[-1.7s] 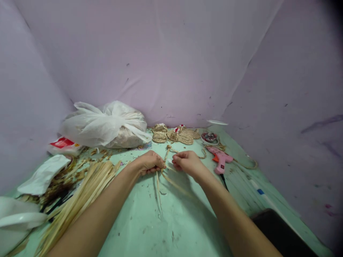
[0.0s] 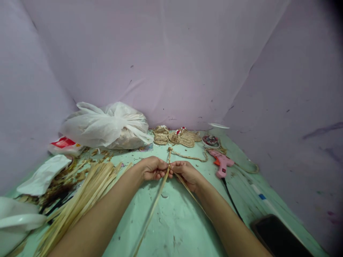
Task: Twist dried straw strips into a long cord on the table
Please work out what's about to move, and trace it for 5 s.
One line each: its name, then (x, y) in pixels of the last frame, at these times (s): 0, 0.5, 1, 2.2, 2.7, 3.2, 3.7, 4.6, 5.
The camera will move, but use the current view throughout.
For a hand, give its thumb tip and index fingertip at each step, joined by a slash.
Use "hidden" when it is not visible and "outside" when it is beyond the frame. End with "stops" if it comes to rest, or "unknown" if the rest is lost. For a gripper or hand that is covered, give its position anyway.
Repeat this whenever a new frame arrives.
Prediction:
left hand: (169, 167)/(171, 172) (167, 171)/(168, 174) (169, 172)/(168, 174) (168, 170)/(164, 170) (164, 174)/(163, 177) (174, 186)/(175, 181) (168, 174)/(170, 177) (167, 177)/(165, 175) (167, 176)/(165, 175)
right hand: (168, 169)/(169, 170) (169, 171)/(171, 172) (171, 173)/(171, 171) (174, 163)/(173, 166) (170, 172)/(168, 175) (172, 173)/(171, 172) unknown

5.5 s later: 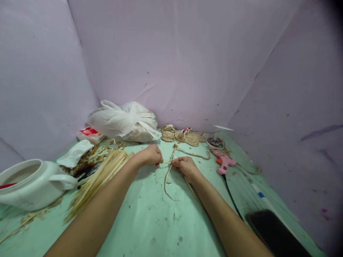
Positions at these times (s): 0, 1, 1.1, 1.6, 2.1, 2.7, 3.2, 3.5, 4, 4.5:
dried straw strip: hidden hidden hidden (150, 181) (151, 184) (147, 184) (166, 194) (181, 198) (185, 199) (185, 198)
left hand: (161, 162)/(162, 163) (137, 155)/(137, 153) (140, 154)/(141, 154) (169, 160)/(166, 165) (167, 163)/(164, 164) (168, 164)/(166, 166) (170, 163)/(170, 165) stops

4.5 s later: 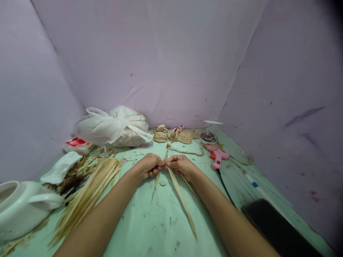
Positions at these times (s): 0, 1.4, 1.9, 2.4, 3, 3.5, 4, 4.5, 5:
left hand: (165, 165)/(165, 166) (163, 165)/(160, 166) (162, 169)/(161, 170) (165, 166)/(164, 169) (163, 168)/(160, 169) (163, 169)/(159, 166) (163, 167)/(161, 167) (159, 170)/(158, 172) (165, 174)/(165, 176)
right hand: (166, 165)/(167, 165) (167, 163)/(165, 164) (165, 166)/(164, 166) (165, 165)/(164, 166) (169, 168)/(165, 170) (166, 174)/(164, 175) (167, 164)/(166, 165) (165, 168)/(165, 171) (167, 170)/(166, 169)

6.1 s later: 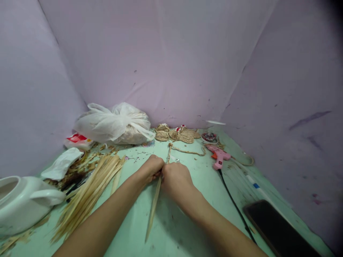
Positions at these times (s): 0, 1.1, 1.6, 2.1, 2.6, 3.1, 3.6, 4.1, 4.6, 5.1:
left hand: (164, 169)/(162, 168) (167, 175)/(166, 174) (165, 166)/(167, 168) (168, 171)/(166, 173) (167, 171)/(165, 171) (164, 171)/(161, 171) (163, 172)/(164, 174) (165, 180)/(166, 179) (166, 169)/(166, 174) (165, 172)/(165, 174)
right hand: (164, 179)/(163, 178) (169, 170)/(168, 169) (168, 169)/(169, 170) (172, 172)/(169, 172) (167, 181)/(166, 179) (172, 163)/(171, 166) (167, 170)/(167, 174) (170, 173)/(168, 172) (167, 171)/(167, 175) (174, 175)/(172, 174)

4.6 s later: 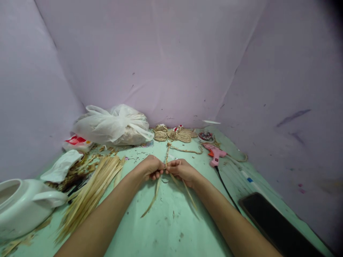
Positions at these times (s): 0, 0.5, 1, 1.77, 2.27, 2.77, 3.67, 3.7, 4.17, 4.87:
right hand: (167, 169)/(167, 173) (174, 173)/(172, 172) (166, 179)/(166, 181) (166, 169)/(167, 172) (167, 169)/(166, 170) (167, 170)/(166, 173) (168, 174)/(169, 177) (169, 171)/(170, 173) (168, 173)/(168, 174) (168, 173)/(167, 172)

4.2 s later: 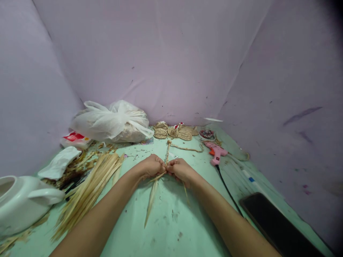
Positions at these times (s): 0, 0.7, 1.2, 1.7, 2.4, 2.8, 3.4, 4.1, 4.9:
dried straw strip: hidden hidden hidden hidden hidden hidden (102, 185) (127, 185) (144, 188)
left hand: (164, 172)/(164, 174) (165, 167)/(164, 168) (164, 172)/(162, 174) (165, 172)/(165, 170) (163, 173)/(163, 175) (140, 164)/(140, 167) (118, 164)/(115, 163) (140, 161)/(138, 161) (158, 171)/(159, 174)
right hand: (167, 171)/(168, 172) (168, 171)/(167, 170) (169, 174)/(167, 174) (167, 187)/(165, 185) (166, 171)/(169, 174) (165, 171)/(164, 174) stops

